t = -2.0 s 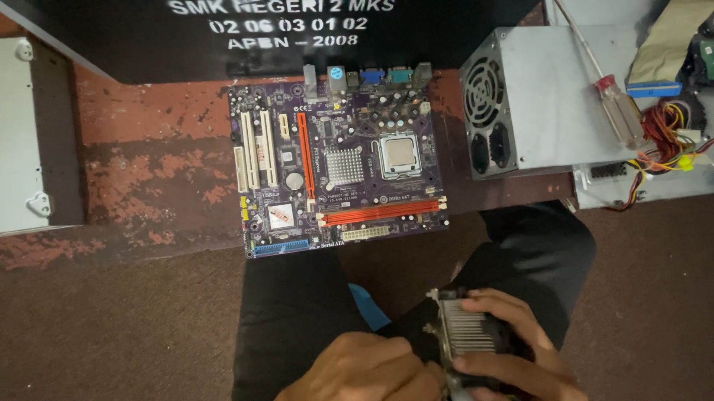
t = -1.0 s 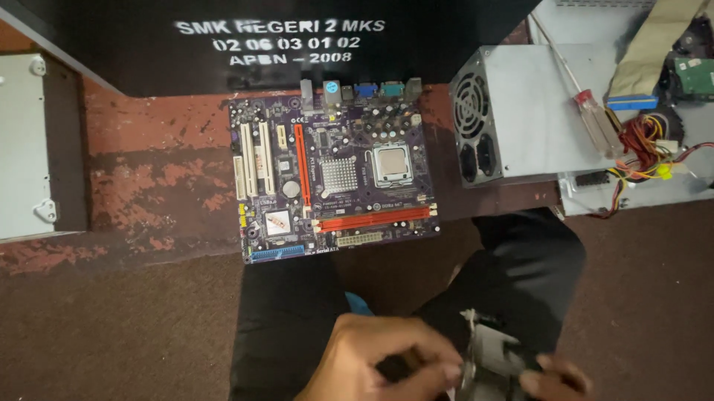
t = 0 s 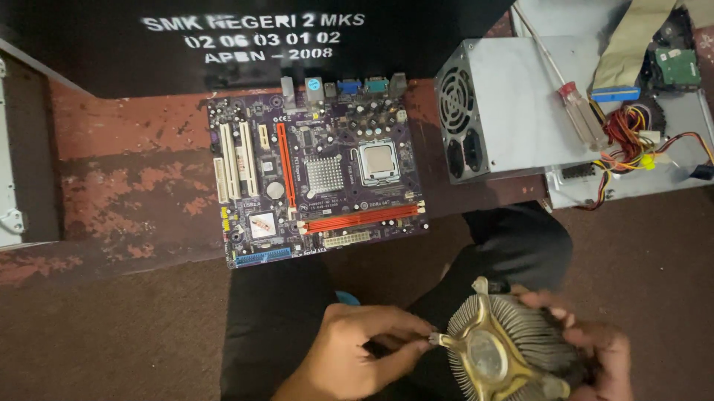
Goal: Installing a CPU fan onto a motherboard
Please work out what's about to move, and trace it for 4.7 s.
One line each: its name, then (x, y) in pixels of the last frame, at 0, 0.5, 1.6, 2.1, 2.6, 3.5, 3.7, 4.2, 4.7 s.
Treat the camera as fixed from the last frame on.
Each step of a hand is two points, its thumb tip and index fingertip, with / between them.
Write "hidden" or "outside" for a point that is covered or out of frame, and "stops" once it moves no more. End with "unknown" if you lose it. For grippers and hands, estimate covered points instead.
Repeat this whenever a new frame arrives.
Intel CPU fan with heatsink: (508, 348) (497, 350) (483, 318) (428, 294) (376, 260) (400, 317) (418, 277) (394, 143) (388, 146)
left hand: (427, 344)/(432, 331) (426, 354)/(409, 349) (439, 391)/(426, 261) (433, 351)/(391, 225) (367, 322)/(334, 221) (391, 371)/(359, 279) (422, 341)/(374, 205) (383, 198)/(399, 81) (370, 195)/(392, 102)
right hand: (563, 375)/(567, 347) (550, 393)/(548, 349) (513, 307)/(514, 286) (521, 330)/(503, 260) (425, 354)/(456, 315) (461, 344)/(448, 337) (488, 322)/(488, 299) (439, 177)/(442, 176) (440, 201)/(429, 189)

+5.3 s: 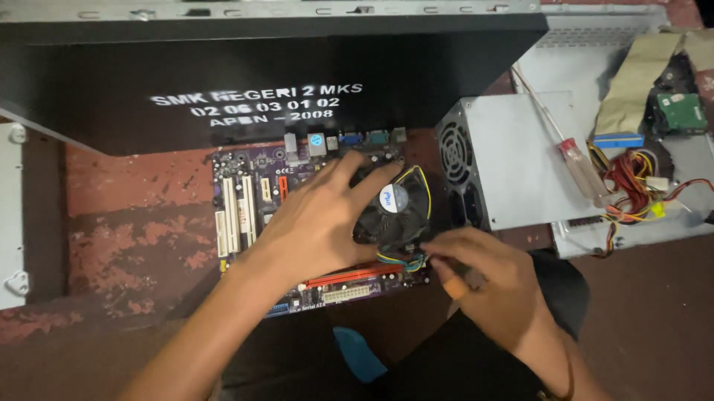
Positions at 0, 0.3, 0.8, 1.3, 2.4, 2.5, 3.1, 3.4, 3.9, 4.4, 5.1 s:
Intel CPU fan with heatsink: (393, 208) (392, 204) (391, 193) (387, 194) (374, 200) (374, 201) (373, 201) (374, 199) (373, 197) (393, 199) (386, 212)
left hand: (380, 253)/(396, 164) (374, 246)/(400, 163) (425, 235)/(413, 229) (435, 231)/(424, 240) (435, 252)/(418, 249) (436, 250)/(419, 249) (442, 252)/(422, 251) (442, 245)/(422, 253) (439, 236)/(422, 250) (366, 293)/(365, 303) (331, 306)/(335, 281)
right hand: (436, 259)/(422, 247) (438, 246)/(433, 243) (429, 243)/(429, 242) (436, 248)/(434, 246) (432, 263)/(427, 262) (432, 264)/(426, 263) (431, 266)/(429, 268) (433, 264)/(428, 262) (434, 265)/(431, 269) (468, 264)/(452, 253) (373, 252)/(361, 240)

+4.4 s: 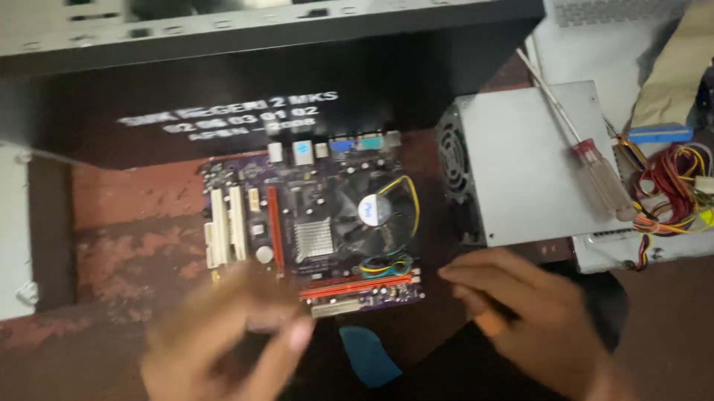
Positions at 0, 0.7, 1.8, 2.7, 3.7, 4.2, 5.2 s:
Intel CPU fan with heatsink: (375, 214) (375, 223) (356, 253) (364, 262) (350, 264) (343, 263) (317, 299)
purple motherboard: (311, 234) (301, 245) (304, 267) (310, 280) (284, 280) (286, 277) (262, 279)
left hand: (322, 327)/(321, 336) (318, 320)/(327, 292) (331, 329)/(349, 318) (346, 346)/(351, 330) (322, 357)/(322, 322) (321, 354)/(319, 318) (294, 359)/(299, 325)
right hand: (455, 287)/(438, 273) (360, 266)/(348, 253) (342, 296)/(337, 291) (348, 320)/(349, 316) (328, 318)/(335, 308) (331, 316)/(329, 307) (352, 361)/(308, 351)

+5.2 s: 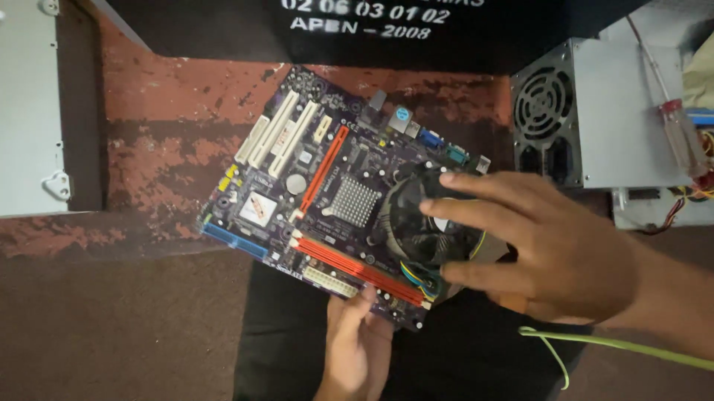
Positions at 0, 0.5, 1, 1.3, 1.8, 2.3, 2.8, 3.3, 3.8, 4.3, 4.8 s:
Intel CPU fan with heatsink: (431, 219) (418, 228) (406, 237) (409, 247) (406, 236) (398, 244) (399, 243) (396, 247) (391, 250) (383, 246) (378, 245)
purple motherboard: (348, 200) (334, 207) (321, 215) (320, 219) (322, 217) (321, 211) (325, 213) (322, 208) (323, 208) (320, 213) (316, 210)
left hand: (370, 289)/(363, 259) (334, 283)/(347, 246) (296, 283)/(326, 247) (292, 284)/(322, 247) (290, 282)/(321, 242) (294, 280)/(318, 247) (299, 283)/(323, 248) (305, 281)/(323, 254) (302, 279)/(319, 258) (296, 282)/(316, 262) (291, 278)/(314, 259)
right hand: (473, 282)/(438, 266) (442, 301)/(433, 283) (411, 300)/(420, 311) (402, 298)/(418, 312) (383, 309)/(423, 317) (377, 313)/(412, 316) (396, 313)/(401, 308) (403, 326)/(368, 307) (408, 348)/(370, 327) (395, 354)/(388, 320) (373, 356)/(372, 321)

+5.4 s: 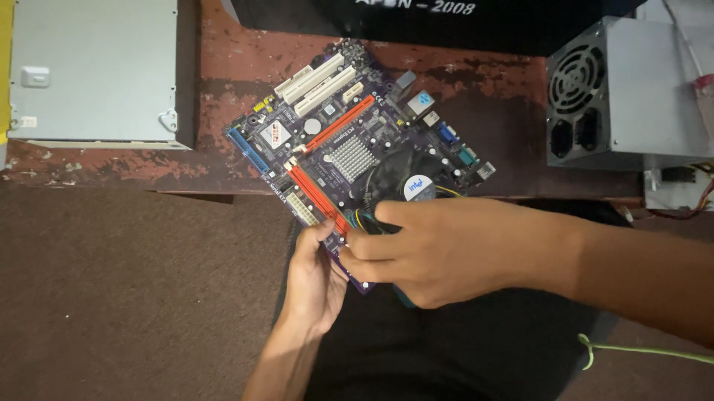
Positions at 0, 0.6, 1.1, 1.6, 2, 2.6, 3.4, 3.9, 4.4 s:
Intel CPU fan with heatsink: (411, 186) (399, 202) (379, 210) (377, 212) (378, 215) (383, 214) (363, 225) (340, 239) (328, 253)
purple motherboard: (357, 163) (345, 165) (331, 164) (334, 168) (335, 166) (336, 166) (346, 169) (349, 174) (346, 187)
left hand: (327, 222)/(348, 213) (331, 224)/(352, 208) (282, 281)/(351, 212) (349, 256)/(386, 225) (394, 251)/(380, 225) (398, 245)/(384, 223) (372, 266)/(385, 251) (338, 284)/(333, 228) (282, 287)/(332, 218)
right hand: (393, 277)/(397, 263) (404, 236)/(408, 215) (429, 234)/(428, 216) (425, 230)/(429, 236) (425, 248)/(421, 237) (421, 230)/(427, 235) (449, 195)/(440, 184) (386, 217)/(385, 211) (387, 242)/(380, 234)

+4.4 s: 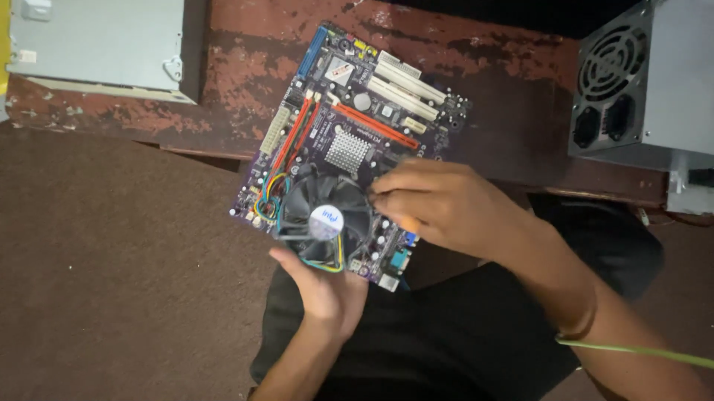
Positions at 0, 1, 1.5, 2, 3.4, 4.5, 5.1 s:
Intel CPU fan with heatsink: (325, 219) (324, 207) (326, 206) (326, 199) (323, 199) (324, 193) (323, 192)
purple motherboard: (350, 156) (353, 151) (356, 147) (354, 143) (371, 170) (366, 157) (371, 155)
left hand: (275, 251)/(333, 187) (271, 227)/(335, 173) (276, 223)/(346, 171) (277, 216)/(347, 171) (273, 205)/(353, 173) (339, 226)/(302, 185) (369, 207)/(265, 190)
right hand: (387, 214)/(380, 206) (379, 196)/(379, 203) (379, 184)/(381, 199) (379, 183)/(382, 194) (381, 205)/(378, 193) (381, 198)/(388, 191) (383, 194)/(401, 196)

